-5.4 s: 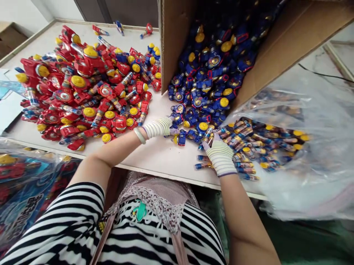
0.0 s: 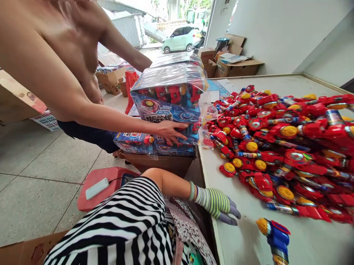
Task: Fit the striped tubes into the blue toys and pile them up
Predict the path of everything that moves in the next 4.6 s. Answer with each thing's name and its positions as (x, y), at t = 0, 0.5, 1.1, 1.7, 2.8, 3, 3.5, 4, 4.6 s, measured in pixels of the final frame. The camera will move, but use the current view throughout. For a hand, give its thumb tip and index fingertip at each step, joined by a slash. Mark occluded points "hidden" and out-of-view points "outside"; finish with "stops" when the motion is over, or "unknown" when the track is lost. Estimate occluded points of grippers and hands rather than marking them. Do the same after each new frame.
blue toy with yellow cap: hidden (300, 245) outside outside stops
left hand: (231, 223)/(236, 224) (227, 226)/(229, 224) (222, 220)/(229, 224) outside outside outside outside outside outside

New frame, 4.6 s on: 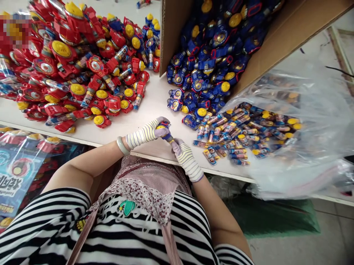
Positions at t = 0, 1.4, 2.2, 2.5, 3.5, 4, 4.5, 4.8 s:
blue toy with yellow cap: (164, 131) (103, 24) (129, 78) stops
striped tube: (174, 144) (129, 31) (130, 62) stops
blue toy with yellow cap: hidden hidden (166, 117) (165, 125) (170, 131) (158, 98) (94, 13) (94, 13)
striped tube: hidden hidden (195, 139) (181, 136) (177, 148) (172, 118) (78, 0) (78, 0)
blue toy with yellow cap: hidden hidden hidden (190, 118) (190, 118) (190, 118) (190, 118) (179, 131)
striped tube: hidden hidden hidden hidden hidden hidden (198, 132) (191, 137)
left hand: (169, 130)/(170, 124) (99, 16)/(96, 17) (169, 120)/(169, 110) (169, 123)/(169, 117) (177, 134)/(176, 127) (163, 91)/(159, 87) (181, 102)/(185, 87) (178, 135)/(182, 130)
right hand: (170, 141)/(168, 145) (193, 130)/(189, 125) (190, 138)/(192, 135) (179, 137)/(178, 131) (178, 139)/(170, 151) (181, 129)/(175, 127) (201, 133)/(200, 131) (190, 139)/(191, 136)

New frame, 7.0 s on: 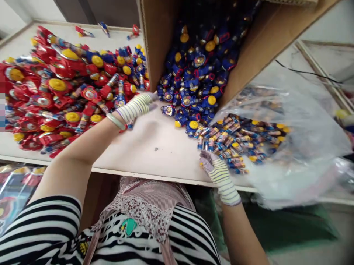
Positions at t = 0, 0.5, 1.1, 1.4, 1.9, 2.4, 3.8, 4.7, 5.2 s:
blue toy with yellow cap: hidden (175, 135) (163, 143) (163, 141) (117, 83) (51, 35) hidden hidden hidden
striped tube: hidden (194, 167) (176, 152) (175, 151) (141, 84) hidden hidden hidden hidden
blue toy with yellow cap: hidden (175, 120) (175, 120) (175, 120) (175, 120) (175, 120) (165, 147) (164, 152) (76, 30)
striped tube: hidden hidden hidden hidden hidden (202, 161) (181, 157) (177, 165) (50, 25)
left hand: (155, 102)/(157, 94) (172, 140)/(179, 132) (167, 142)/(169, 134) (169, 142)/(169, 134) (121, 78)/(112, 66) (168, 117)/(173, 107) (167, 156)/(169, 142) (165, 160)/(170, 149) (120, 73)/(114, 57)
right hand: (201, 155)/(199, 150) (192, 170)/(192, 165) (172, 154)/(173, 149) (172, 152)/(171, 153) (193, 153)/(193, 141) (202, 164)/(202, 157) (176, 158)/(177, 152) (174, 157)/(169, 164) (199, 144)/(198, 138)

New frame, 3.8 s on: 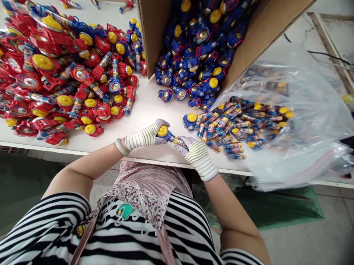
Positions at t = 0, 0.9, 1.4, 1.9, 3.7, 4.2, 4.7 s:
blue toy with yellow cap: (164, 132) (163, 137) outside hidden hidden hidden hidden
striped tube: (180, 143) (176, 150) outside hidden hidden hidden hidden
blue toy with yellow cap: (191, 121) (191, 121) (191, 121) (184, 125) (158, 125) (154, 104) hidden
striped tube: hidden hidden hidden (194, 124) (168, 143) (165, 132) hidden
left hand: (166, 141)/(168, 127) (165, 145)/(170, 134) (114, 51)/(106, 31) (186, 130)/(184, 122) (162, 125)/(160, 119) (162, 109)/(163, 98) (122, 38)/(113, 28)
right hand: (175, 143)/(177, 138) (173, 142)/(169, 150) (199, 130)/(199, 125) (191, 126)/(194, 122) (165, 138)/(165, 144) (166, 122)/(154, 134) (193, 126)/(193, 123)

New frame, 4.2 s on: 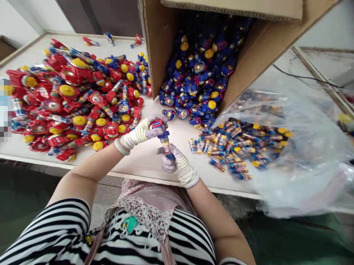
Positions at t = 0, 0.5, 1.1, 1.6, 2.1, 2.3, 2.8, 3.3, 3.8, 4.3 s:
blue toy with yellow cap: (169, 114) (169, 114) (163, 137) (164, 144) (165, 147) (162, 153) (137, 94) hidden hidden hidden
striped tube: hidden (200, 146) (183, 151) (176, 158) (176, 162) (173, 168) (154, 101) hidden hidden hidden
blue toy with yellow cap: (183, 113) (183, 113) (183, 113) (183, 113) (183, 113) (183, 113) (183, 113) (180, 115) (168, 131) (165, 140)
striped tube: hidden hidden hidden (198, 147) (198, 147) (198, 147) (199, 147) (199, 146) (185, 146) (177, 153)
left hand: (166, 131)/(167, 121) (134, 73)/(128, 66) (164, 142)/(164, 128) (171, 150)/(168, 138) (171, 155)/(169, 141) (166, 162)/(169, 146) (146, 96)/(138, 87) (182, 114)/(183, 104) (175, 126)/(174, 125) (169, 135)/(169, 133)
right hand: (169, 141)/(158, 153) (195, 145)/(195, 141) (181, 154)/(180, 146) (173, 158)/(174, 154) (171, 160)/(171, 165) (173, 158)/(168, 171) (178, 142)/(179, 133) (203, 143)/(198, 140) (184, 149)/(185, 143) (173, 152)/(172, 155)

